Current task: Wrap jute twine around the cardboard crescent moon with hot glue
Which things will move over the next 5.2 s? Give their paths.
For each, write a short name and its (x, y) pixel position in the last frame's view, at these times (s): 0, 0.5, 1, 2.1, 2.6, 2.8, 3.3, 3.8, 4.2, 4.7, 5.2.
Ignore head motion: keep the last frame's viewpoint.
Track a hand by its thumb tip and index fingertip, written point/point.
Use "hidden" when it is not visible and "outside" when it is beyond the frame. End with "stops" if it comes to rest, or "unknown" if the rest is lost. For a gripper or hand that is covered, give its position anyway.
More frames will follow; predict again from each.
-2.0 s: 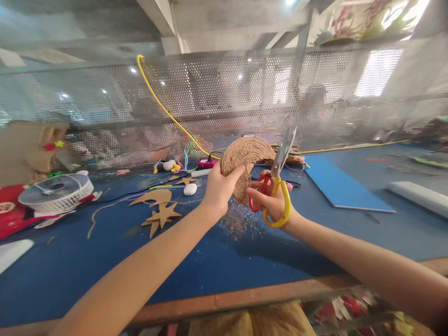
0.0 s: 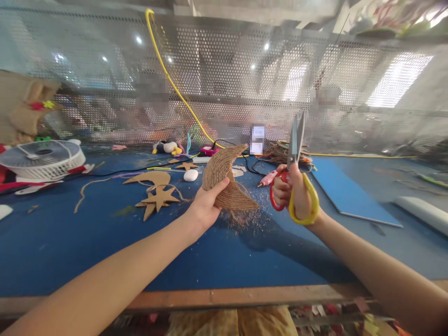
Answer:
jute-wrapped crescent moon: (221, 177) (226, 183) (217, 180) (208, 171) (209, 171) (209, 170) (211, 172) (212, 173) (214, 175) (217, 178) (220, 179)
scissors with red and yellow handles: (293, 171) (290, 178) (283, 189) (272, 203) (273, 202) (272, 202) (271, 203) (270, 200) (271, 200) stops
left hand: (230, 179)/(224, 175) (235, 188)/(230, 183) (227, 185)/(223, 182) (219, 178)/(217, 174) (220, 179)/(220, 174) (220, 179)/(220, 174) (220, 178)/(219, 174) (220, 178)/(218, 175) (221, 179)/(221, 177) (224, 182)/(225, 179) (226, 184)/(226, 181)
right hand: (289, 163)/(280, 174) (299, 168)/(267, 178) (276, 197)/(268, 189) (265, 213)/(269, 207) (265, 212)/(269, 203) (266, 212)/(269, 204) (264, 212)/(269, 203) (263, 210)/(267, 199) (264, 209)/(268, 195) (267, 204)/(271, 189) (269, 203)/(274, 194)

